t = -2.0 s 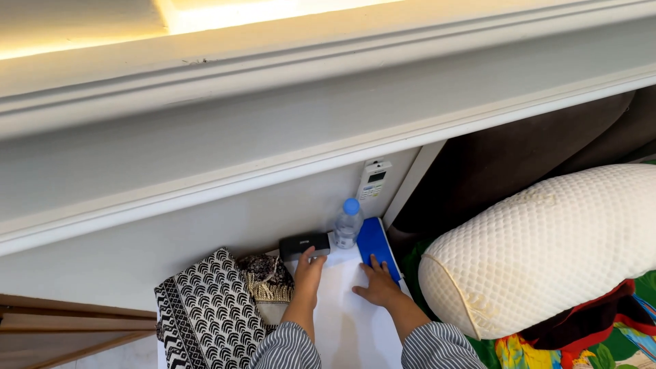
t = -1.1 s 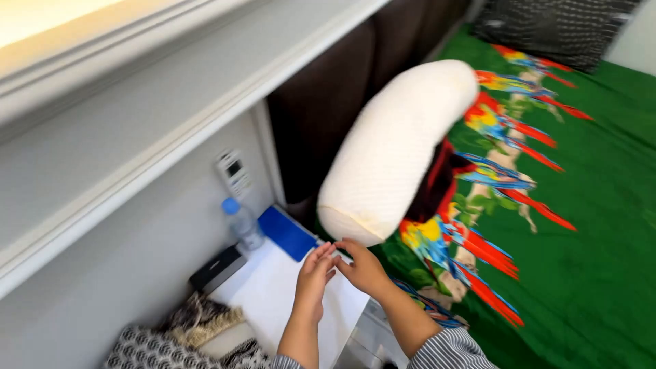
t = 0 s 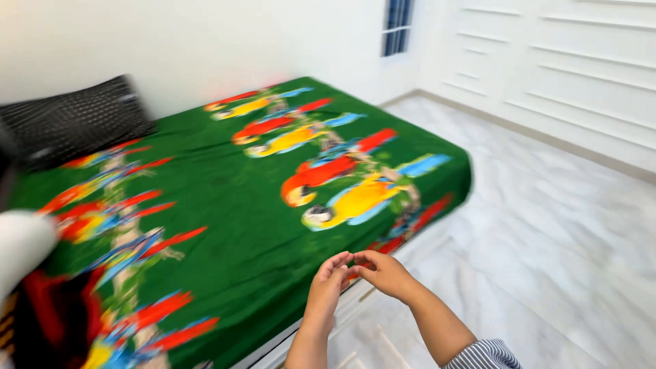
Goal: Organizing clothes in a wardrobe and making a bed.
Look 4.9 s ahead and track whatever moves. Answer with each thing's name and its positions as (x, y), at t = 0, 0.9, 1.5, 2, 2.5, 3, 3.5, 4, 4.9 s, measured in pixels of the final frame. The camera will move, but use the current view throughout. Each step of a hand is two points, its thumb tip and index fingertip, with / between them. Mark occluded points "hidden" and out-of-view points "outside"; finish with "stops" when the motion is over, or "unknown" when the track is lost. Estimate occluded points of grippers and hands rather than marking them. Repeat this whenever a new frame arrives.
left hand: (342, 266)/(346, 254) (459, 185)/(465, 185) (513, 152)/(517, 153) (522, 126)/(524, 127) (536, 103)/(538, 105) (527, 78)/(526, 80) (474, 63)/(474, 63) (423, 55)/(422, 55) (355, 53)/(353, 55)
right hand: (356, 270)/(353, 258) (469, 198)/(467, 195) (525, 158)/(519, 160) (526, 133)/(522, 132) (541, 105)/(536, 108) (531, 81)/(526, 84) (480, 62)/(475, 65) (426, 55)/(423, 58) (363, 50)/(360, 53)

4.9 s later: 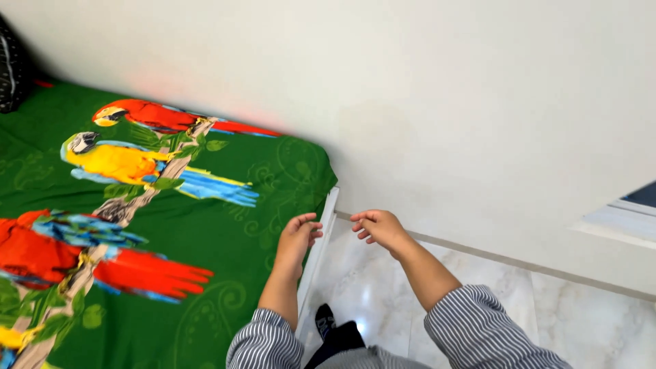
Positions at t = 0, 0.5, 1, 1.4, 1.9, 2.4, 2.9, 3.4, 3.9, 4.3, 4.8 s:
green parrot-print bed sheet: (128, 220) (128, 220) (122, 219) (126, 184) (106, 172) (87, 234) (81, 235) (113, 194) (135, 185) (150, 193) (178, 187)
left hand: (310, 223)/(314, 217) (312, 169)/(313, 165) (317, 157)/(315, 154) (336, 168)/(309, 157) (267, 130)/(257, 115) (321, 130)/(314, 133) (337, 126)/(325, 127) (329, 116)/(317, 105) (351, 113)/(341, 112) (366, 117)/(356, 110) (377, 98)/(373, 85)
right hand: (363, 222)/(351, 220) (351, 178)/(344, 176) (341, 179)/(341, 178) (326, 160)/(329, 166) (271, 119)/(262, 133) (284, 98)/(274, 98) (321, 90)/(312, 90) (305, 87)/(295, 88) (330, 90)/(318, 93) (346, 81)/(339, 82) (354, 40)/(339, 47)

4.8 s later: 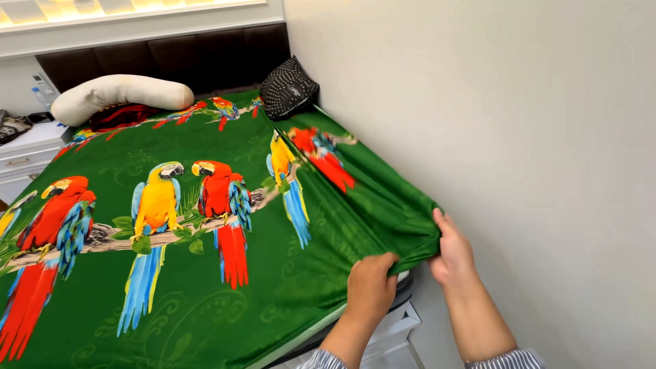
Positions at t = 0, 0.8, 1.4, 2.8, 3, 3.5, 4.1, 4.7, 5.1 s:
green parrot-print bed sheet: (190, 210) (238, 190) (224, 199) (246, 203) (251, 210) (255, 220) (250, 225) (248, 234) (251, 234)
left hand: (395, 275)/(397, 261) (420, 319)/(415, 298) (409, 276)/(406, 261) (360, 245)/(358, 241) (356, 243)/(354, 240) (360, 253)/(361, 246) (360, 263)/(361, 256) (359, 278)/(361, 271) (362, 288)/(364, 282)
right hand: (436, 213)/(422, 208) (447, 284)/(442, 287) (412, 268)/(406, 261) (369, 257)/(381, 251) (373, 255)/(379, 254) (396, 255)/(397, 256) (394, 274)/(394, 265) (411, 309)/(413, 300) (412, 354)/(428, 339)

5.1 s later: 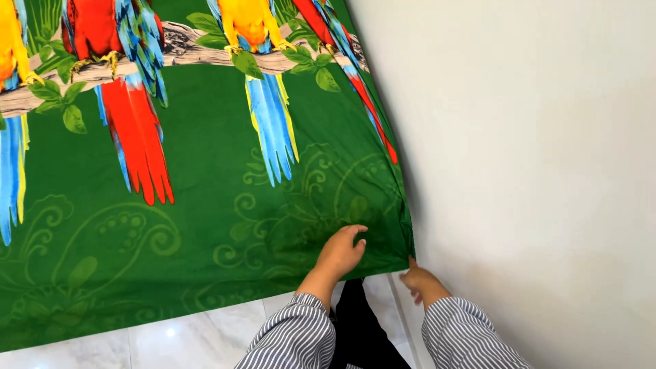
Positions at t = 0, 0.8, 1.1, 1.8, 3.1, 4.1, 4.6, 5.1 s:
green parrot-print bed sheet: (190, 138) (193, 167) (192, 148) (183, 141) (160, 150) outside outside outside
left hand: (364, 242)/(364, 229) (370, 248)/(371, 225) (360, 262)/(358, 236) (390, 235)/(394, 223) (377, 242)/(377, 226) (306, 267)/(290, 240) (180, 273)/(153, 257) outside
right hand: (399, 281)/(412, 260) (386, 264)/(395, 243) (367, 254)/(371, 240) (400, 228)/(407, 209) (386, 205)/(394, 211) (359, 252)/(367, 211) (194, 278)/(181, 250) outside

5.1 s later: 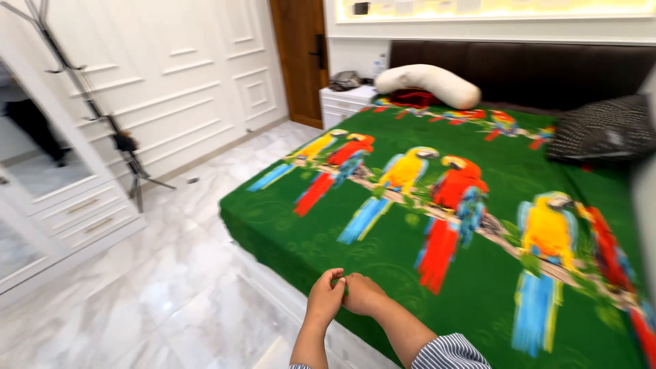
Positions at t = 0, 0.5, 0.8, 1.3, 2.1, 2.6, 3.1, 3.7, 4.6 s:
green parrot-print bed sheet: (451, 200) (451, 200) (451, 200) (451, 200) (451, 200) (259, 158) (263, 166) (279, 164) (435, 154)
left hand: (344, 279)/(341, 271) (216, 261)/(219, 256) (173, 250)/(174, 247) (151, 200)/(151, 200) (170, 178)/(176, 178) (188, 190)/(193, 189) (195, 191)/(199, 192) (205, 187)/(209, 189) (228, 146)/(234, 146)
right hand: (341, 298)/(344, 286) (221, 269)/(219, 269) (183, 252)/(183, 248) (160, 201)/(161, 200) (188, 180)/(195, 179) (197, 199)/(205, 191) (200, 221)/(202, 225) (208, 228)/(210, 230) (232, 156)/(234, 156)

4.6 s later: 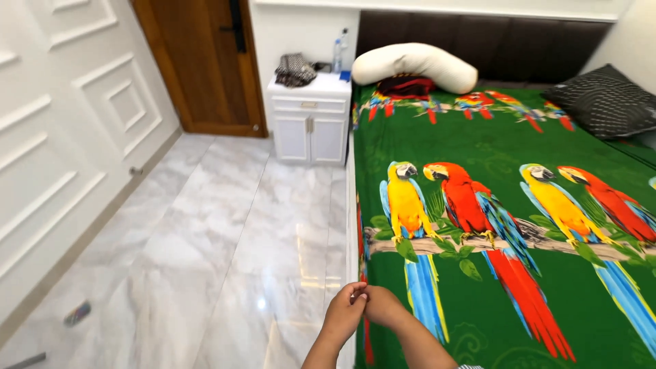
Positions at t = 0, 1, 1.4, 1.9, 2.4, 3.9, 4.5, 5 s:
white bolster pillow: (415, 59) (415, 59) (415, 59) (415, 59) (415, 59) (424, 42) (445, 38) (460, 42)
left hand: (363, 296)/(365, 286) (311, 143)/(314, 140) (333, 95)/(338, 94) (342, 56)/(348, 56) (351, 43)/(356, 42) (406, 40)/(402, 41) (428, 37)/(427, 41) (406, 52)/(408, 53)
right hand: (361, 303)/(354, 298) (314, 143)/(313, 143) (337, 103)/(337, 103) (344, 63)/(345, 63) (355, 52)/(356, 51) (416, 39)/(426, 47) (446, 23)/(460, 21) (409, 54)/(414, 54)

